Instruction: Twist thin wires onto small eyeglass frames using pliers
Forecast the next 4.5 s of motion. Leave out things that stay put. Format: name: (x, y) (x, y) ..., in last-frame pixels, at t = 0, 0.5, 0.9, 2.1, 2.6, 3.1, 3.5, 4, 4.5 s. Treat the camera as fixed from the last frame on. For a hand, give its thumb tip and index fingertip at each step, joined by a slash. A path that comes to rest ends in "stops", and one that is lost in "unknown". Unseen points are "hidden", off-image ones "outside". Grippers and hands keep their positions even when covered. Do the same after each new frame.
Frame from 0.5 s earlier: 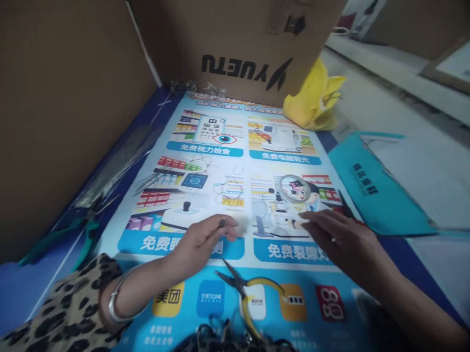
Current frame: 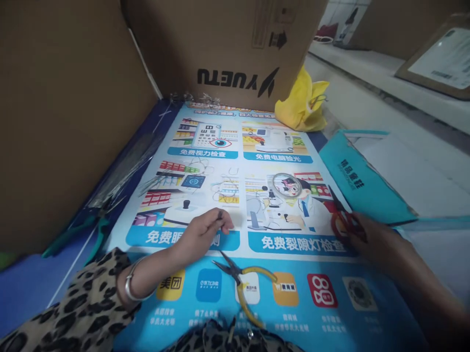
red-handled scissors: (341, 211) (366, 224) (367, 211) (374, 215) (324, 202) (316, 218) (319, 221) stops
bundle of short thin wires: (220, 216) (244, 206) (334, 176) (368, 180) (220, 198) (222, 207) (219, 213) (218, 218) (231, 202)
left hand: (223, 220)/(230, 225) (240, 208)/(249, 209) (325, 179)/(333, 182) (364, 181)/(355, 192) (224, 202)/(231, 208) (220, 210)/(227, 217) (221, 210)/(226, 225) (220, 206)/(230, 218) (219, 204)/(230, 213)

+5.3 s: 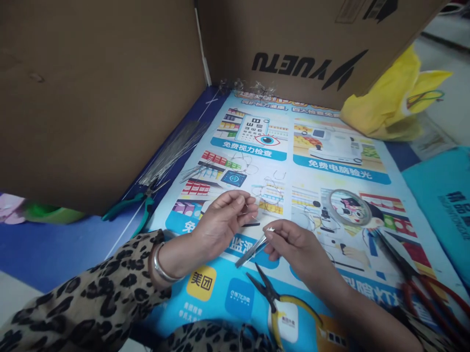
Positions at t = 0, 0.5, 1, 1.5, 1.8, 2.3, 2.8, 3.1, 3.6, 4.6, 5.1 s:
bundle of short thin wires: (253, 250) (254, 247) (254, 247) (254, 247) (255, 239) (255, 236) (242, 216) (247, 215) hidden hidden hidden
left hand: (244, 199)/(247, 197) (243, 199)/(243, 196) (256, 232)/(259, 229) (257, 233)/(252, 233) (258, 258)/(245, 227) (247, 243)/(244, 232) (233, 219)/(232, 218) (245, 234)/(243, 237) (287, 202)/(280, 206) (271, 197)/(277, 200) (295, 197)/(287, 194)
right hand: (263, 231)/(263, 233) (274, 235)/(264, 221) (275, 242)/(266, 238) (327, 237)/(320, 242) (342, 235)/(342, 228) (288, 256)/(275, 248) (268, 239)/(263, 247) (268, 238)/(263, 243) (305, 212)/(298, 214) (297, 199)/(289, 200) (296, 195)/(296, 195)

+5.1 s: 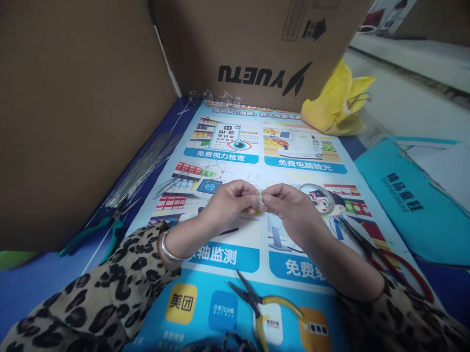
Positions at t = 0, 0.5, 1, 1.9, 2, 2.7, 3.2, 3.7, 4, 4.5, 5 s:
yellow-handled pliers: (256, 301) (256, 301) (256, 301) (257, 292) (256, 289) (272, 219) (279, 203) (277, 206) stops
small wire eyeglass frame: (261, 198) (259, 200) (262, 196) (250, 179) (249, 181) (244, 182) (253, 190) (252, 194) stops
left hand: (263, 198)/(257, 197) (261, 197)/(256, 197) (257, 194)/(251, 195) (243, 167)/(240, 168) (242, 169)/(238, 171) (245, 172)/(236, 174) (247, 179)/(242, 181) (249, 184)/(246, 185) (251, 187)/(247, 187) (252, 188)/(248, 190) (254, 189)/(249, 190)
right hand: (264, 197)/(265, 196) (263, 198)/(266, 197) (284, 208)/(282, 209) (276, 316)/(250, 274) (273, 312)/(252, 276) (268, 227)/(267, 214) (280, 211)/(280, 197) (285, 211)/(279, 200) (286, 210)/(278, 200) stops

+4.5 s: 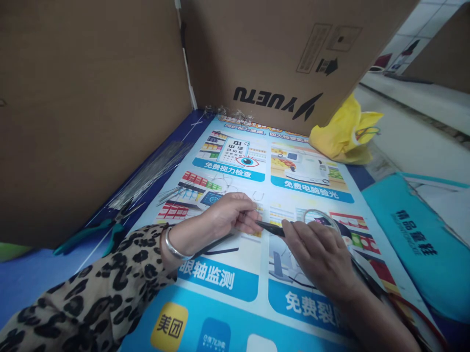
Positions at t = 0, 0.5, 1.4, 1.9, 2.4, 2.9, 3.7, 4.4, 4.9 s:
yellow-handled pliers: (281, 232) (281, 232) (281, 230) (286, 233) (276, 237) (273, 238) (279, 241) (285, 230) (285, 231)
small wire eyeglass frame: (256, 216) (256, 216) (259, 213) (261, 212) (255, 222) (254, 224) (259, 226) (259, 212) (258, 212)
left hand: (257, 208)/(254, 209) (259, 209)/(255, 210) (262, 201)/(253, 203) (263, 203)/(263, 202) (258, 213)/(258, 216) (263, 216)/(262, 221) (261, 219)/(267, 222) (257, 208)/(263, 211) (259, 206)/(261, 207)
right hand: (293, 236)/(284, 226) (294, 235)/(282, 225) (282, 237)/(281, 227) (281, 238)/(281, 229) (288, 239)/(279, 231) (287, 239)/(276, 231) (276, 247)/(276, 235) (278, 237)/(280, 225) (278, 235)/(279, 223)

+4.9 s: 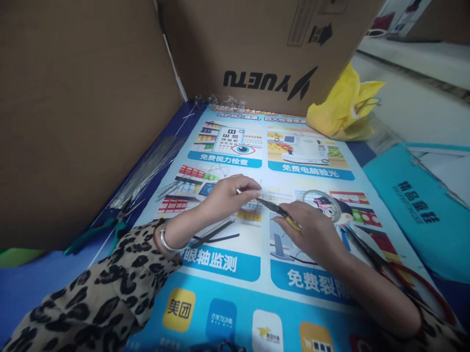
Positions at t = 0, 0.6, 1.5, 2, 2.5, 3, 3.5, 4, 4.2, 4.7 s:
yellow-handled pliers: (283, 213) (284, 207) (286, 207) (283, 208) (285, 208) (284, 208) (286, 208) (286, 209) (292, 206) (281, 211)
left hand: (255, 192)/(258, 193) (246, 193)/(243, 196) (256, 193)/(250, 201) (255, 190)/(249, 199) (256, 193)/(250, 200) (256, 194)/(252, 200) (258, 198)/(254, 203) (255, 194)/(249, 200) (256, 194)/(250, 201) (256, 199)/(252, 206)
right hand: (278, 218)/(279, 207) (280, 210)/(282, 202) (281, 212)/(283, 202) (280, 213)/(283, 204) (280, 213)/(284, 203) (280, 214)/(282, 203) (280, 213)/(281, 204) (280, 215)/(282, 204) (284, 212)/(286, 201) (281, 216)/(280, 206)

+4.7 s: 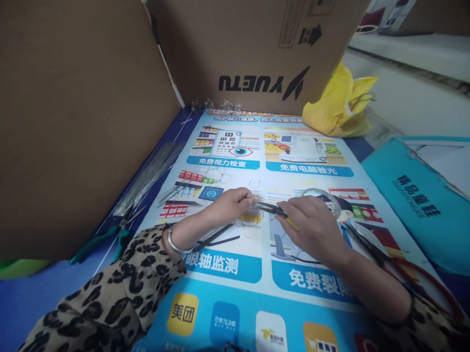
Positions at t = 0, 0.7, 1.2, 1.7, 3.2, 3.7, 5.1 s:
yellow-handled pliers: (280, 211) (281, 210) (280, 210) (281, 209) (286, 209) (300, 202) (285, 211)
left hand: (255, 200)/(251, 207) (255, 201)/(253, 207) (258, 199)/(253, 207) (259, 199)/(255, 207) (262, 203)/(260, 207) (254, 196)/(252, 199) (263, 203)/(261, 207)
right hand: (280, 217)/(279, 206) (282, 215)/(281, 206) (284, 214)/(281, 204) (285, 213)/(282, 202) (284, 215)/(281, 203) (293, 208)/(292, 197) (287, 215)/(284, 204)

